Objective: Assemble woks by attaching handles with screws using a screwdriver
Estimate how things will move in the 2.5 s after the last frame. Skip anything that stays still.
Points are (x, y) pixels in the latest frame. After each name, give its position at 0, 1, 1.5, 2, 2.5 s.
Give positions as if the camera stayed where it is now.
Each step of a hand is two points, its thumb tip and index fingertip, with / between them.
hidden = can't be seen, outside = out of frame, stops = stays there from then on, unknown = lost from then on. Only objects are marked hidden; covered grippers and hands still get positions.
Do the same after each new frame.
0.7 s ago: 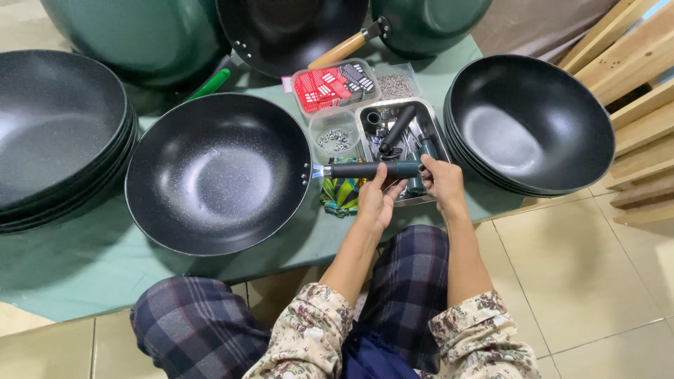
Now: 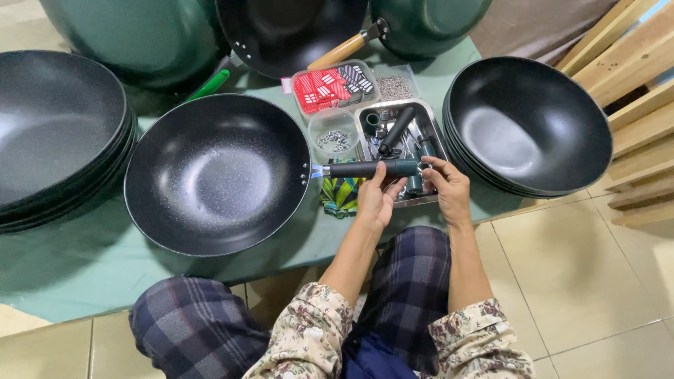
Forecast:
left hand: (380, 161)/(386, 169) (329, 168)/(337, 176) (329, 167)/(337, 176) (328, 168)/(336, 176) (351, 166)/(355, 175)
right hand: (422, 167)/(424, 157) (427, 158)/(425, 161) (428, 176)/(424, 158) (424, 162)/(427, 181) (419, 163)/(427, 181)

